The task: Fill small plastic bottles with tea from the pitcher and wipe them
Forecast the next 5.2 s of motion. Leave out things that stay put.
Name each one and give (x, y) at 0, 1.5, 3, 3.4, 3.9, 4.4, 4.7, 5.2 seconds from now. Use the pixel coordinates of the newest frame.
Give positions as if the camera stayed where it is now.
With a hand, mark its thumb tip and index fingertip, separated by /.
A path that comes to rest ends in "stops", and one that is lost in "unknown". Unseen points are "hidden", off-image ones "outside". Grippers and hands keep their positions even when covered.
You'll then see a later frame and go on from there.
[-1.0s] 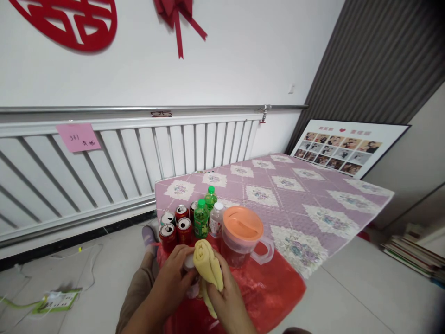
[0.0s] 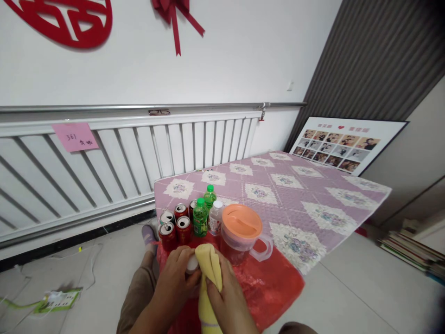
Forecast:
small clear plastic bottle: (193, 276) (186, 276) (184, 278) (185, 278) (182, 277) (186, 275) stops
yellow cloth: (209, 283) (202, 285) (203, 291) (201, 270) (198, 289) (205, 280) (206, 293) (204, 288)
white bottle cap: (192, 263) (185, 260) (185, 264) (183, 263) (183, 263) (184, 261) stops
left hand: (194, 268)/(198, 254) (186, 269)/(189, 249) (186, 282)/(191, 259) (183, 284)/(189, 259) (185, 279)/(188, 261) (180, 284)/(192, 259) (180, 283)/(191, 259) (187, 280)/(188, 259)
right hand: (212, 279)/(213, 251) (204, 281)/(208, 248) (207, 310)/(206, 267) (203, 265)/(196, 238) (204, 309)/(195, 272) (205, 267)/(198, 242) (204, 269)/(197, 248) (205, 273)/(205, 249)

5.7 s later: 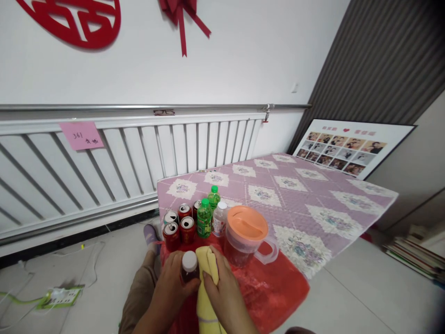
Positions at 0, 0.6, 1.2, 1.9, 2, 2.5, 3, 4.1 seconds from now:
yellow cloth: (207, 286) (209, 292) (207, 293) (205, 292) (206, 288) (207, 284) (202, 281) (201, 277)
left hand: (190, 280)/(190, 259) (182, 285)/(195, 251) (192, 282)/(190, 253) (191, 277)/(187, 251) (193, 276)/(187, 251) (191, 282)/(191, 253) (195, 272)/(185, 250) (187, 274)/(191, 245)
right hand: (209, 273)/(209, 248) (210, 275)/(211, 253) (208, 276)/(208, 256) (207, 275)/(209, 252) (208, 276)/(210, 251) (209, 276)/(208, 248) (208, 293)/(203, 260) (212, 297)/(200, 260)

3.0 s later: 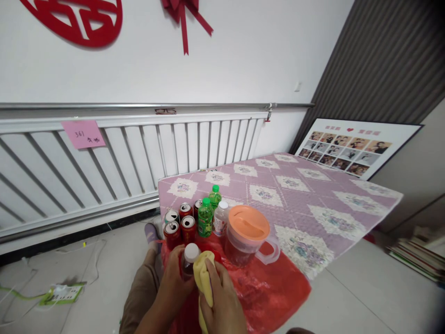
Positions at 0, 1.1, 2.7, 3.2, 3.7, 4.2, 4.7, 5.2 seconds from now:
yellow cloth: (203, 281) (202, 276) (192, 252) (206, 272) (207, 284) (207, 294) (205, 290) (205, 295)
right hand: (209, 293)/(204, 260) (212, 297)/(201, 260) (197, 258)/(182, 244) (207, 257)/(195, 238) (210, 272)/(209, 247) (207, 275)/(209, 255) (207, 274)/(210, 249) (207, 277)/(208, 254)

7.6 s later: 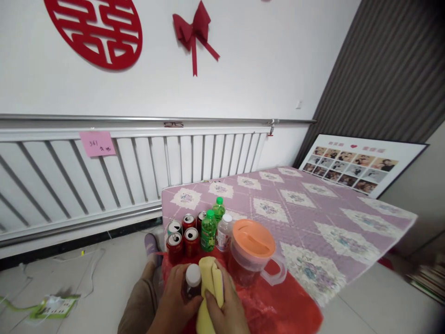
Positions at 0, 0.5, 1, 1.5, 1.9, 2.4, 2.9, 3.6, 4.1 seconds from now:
small clear plastic bottle: (193, 289) (195, 285) (194, 285) (191, 289) (190, 289) (191, 289) (191, 308) (191, 293) (192, 290)
yellow cloth: (209, 291) (208, 297) (206, 302) (204, 309) (203, 319) (206, 323) (190, 276) (242, 302) (240, 310)

